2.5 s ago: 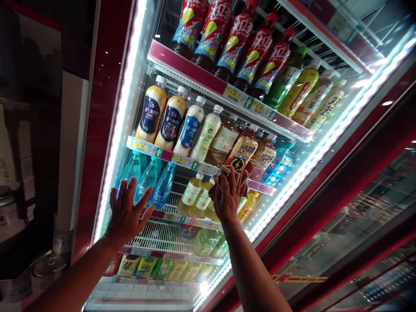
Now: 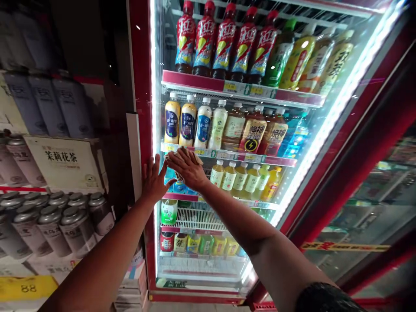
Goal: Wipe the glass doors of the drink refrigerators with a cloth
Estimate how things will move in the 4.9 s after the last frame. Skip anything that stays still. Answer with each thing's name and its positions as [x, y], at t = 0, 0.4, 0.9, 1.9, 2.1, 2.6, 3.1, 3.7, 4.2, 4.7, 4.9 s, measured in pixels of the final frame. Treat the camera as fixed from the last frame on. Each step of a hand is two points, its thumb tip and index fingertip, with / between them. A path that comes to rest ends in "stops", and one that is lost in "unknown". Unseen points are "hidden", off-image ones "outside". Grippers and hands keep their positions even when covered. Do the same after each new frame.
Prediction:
brown cleaning cloth: [187, 160] [191, 161] [181, 152] [161, 151] [163, 134] [166, 130] [140, 151] [169, 138] [180, 138] [196, 146] [205, 150]
left hand: [177, 179]/[167, 159] [176, 178]/[166, 159] [173, 180]/[167, 162] [148, 158]/[136, 132] [152, 160]/[138, 133] [151, 160]/[138, 137] unknown
right hand: [177, 170]/[167, 158] [181, 167]/[172, 156] [172, 161]/[161, 150] [148, 158]/[137, 147] [148, 145]/[137, 134] [155, 136]/[145, 122] [136, 156]/[124, 147] [154, 147]/[146, 132] [169, 149]/[162, 134] [188, 155]/[183, 141] [196, 158]/[189, 146]

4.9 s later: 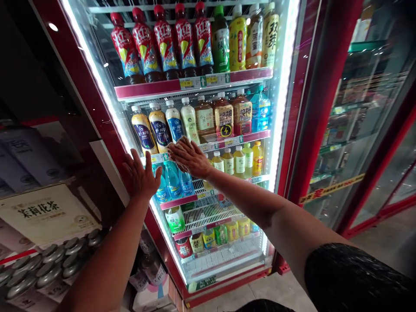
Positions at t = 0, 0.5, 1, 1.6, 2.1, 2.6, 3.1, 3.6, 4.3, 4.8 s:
brown cleaning cloth: [184, 151] [205, 144] [220, 140] [237, 138] [251, 142] [264, 138] [287, 132] [293, 127] [294, 113] [288, 115]
left hand: [162, 167]/[148, 151] [183, 163]/[174, 147] [184, 163]/[173, 148] [214, 158]/[208, 142] [216, 157]/[207, 143] [221, 156]/[208, 142] [239, 146]/[235, 128] [238, 147]/[234, 129] [239, 149]/[233, 130] [239, 152]/[238, 129]
right hand: [178, 162]/[168, 152] [196, 155]/[186, 145] [211, 153]/[203, 141] [230, 149]/[225, 137] [244, 148]/[239, 137] [257, 146]/[250, 136] [276, 138]/[273, 126] [282, 132]/[283, 119] [284, 118]/[284, 105] [280, 120]/[279, 107]

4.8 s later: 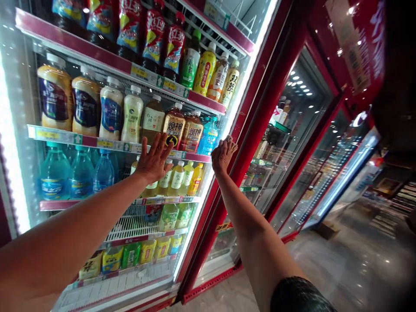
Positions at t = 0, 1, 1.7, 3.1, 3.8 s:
brown cleaning cloth: [225, 149] [206, 155] [209, 148] [181, 148] [163, 147]
left hand: [172, 165]/[175, 141] [171, 168]/[174, 144] [169, 170]/[172, 145] [128, 164]/[129, 140] [120, 164]/[124, 142]
right hand: [219, 151]/[221, 140] [202, 155]/[201, 143] [199, 154]/[196, 143] [172, 154]/[168, 141] [156, 151]/[150, 137]

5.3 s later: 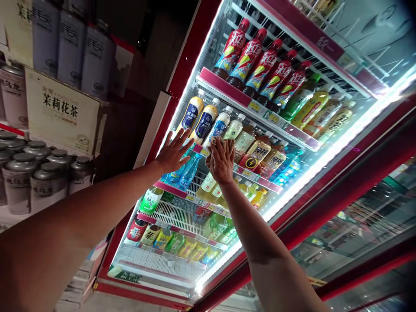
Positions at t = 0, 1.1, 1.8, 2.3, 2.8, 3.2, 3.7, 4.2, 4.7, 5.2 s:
brown cleaning cloth: [220, 153] [202, 133] [178, 137] [184, 115] [185, 98] [186, 95] [184, 104] [186, 122] [196, 129] [211, 136]
left hand: [189, 157]/[194, 139] [182, 148]/[189, 138] [170, 121]/[174, 90] [174, 122]/[174, 89] [172, 121]/[172, 91] [163, 121]/[172, 92] [163, 122]/[172, 92] [163, 122]/[177, 98] [170, 123]/[186, 115] [179, 131]/[187, 113]
right hand: [211, 155]/[210, 141] [192, 138]/[191, 123] [165, 142]/[159, 126] [168, 123]/[165, 105] [173, 107]/[169, 87] [173, 103]/[168, 80] [171, 110]/[169, 91] [176, 128]/[173, 110] [187, 136]/[183, 119] [201, 145]/[200, 128]

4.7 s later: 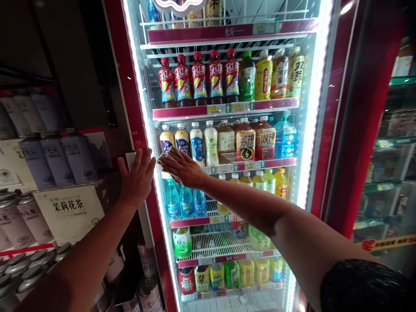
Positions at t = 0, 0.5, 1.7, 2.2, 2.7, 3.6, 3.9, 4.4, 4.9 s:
brown cleaning cloth: [175, 162] [190, 159] [232, 157] [249, 154] [268, 149] [296, 146] [297, 152] [319, 145] [334, 133]
left hand: [150, 172]/[159, 157] [162, 173]/[160, 155] [172, 170]/[153, 154] [199, 167]/[191, 147] [211, 168]/[213, 151] [212, 169]/[212, 152] [220, 167]/[212, 151] [253, 163]/[254, 146] [254, 163]/[254, 146]
right hand: [171, 173]/[159, 162] [188, 172]/[176, 160] [227, 167]/[219, 155] [242, 165]/[235, 153] [257, 161]/[251, 149] [282, 156]/[278, 142] [286, 160]/[281, 147] [301, 154]/[301, 140] [318, 145]/[320, 130]

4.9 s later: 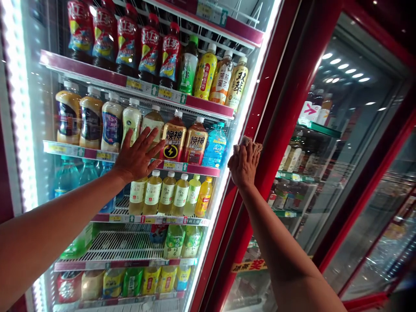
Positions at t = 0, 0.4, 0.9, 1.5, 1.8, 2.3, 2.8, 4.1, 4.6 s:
brown cleaning cloth: [247, 152] [246, 152] [246, 143] [234, 147] [238, 141] [215, 146] [193, 150] [161, 141] [150, 134]
left hand: [162, 161]/[165, 141] [162, 160]/[165, 142] [161, 161]/[165, 141] [161, 162]/[163, 140] [161, 162]/[163, 139] [160, 162]/[163, 140] [159, 162]/[161, 139] [130, 155]/[132, 131] [117, 152]/[122, 128]
right hand: [234, 160]/[238, 145] [235, 160]/[239, 145] [235, 149]/[239, 135] [226, 150]/[231, 134] [228, 146]/[235, 129] [209, 152]/[210, 134] [189, 155]/[185, 138] [155, 149]/[146, 131] [141, 143]/[132, 124]

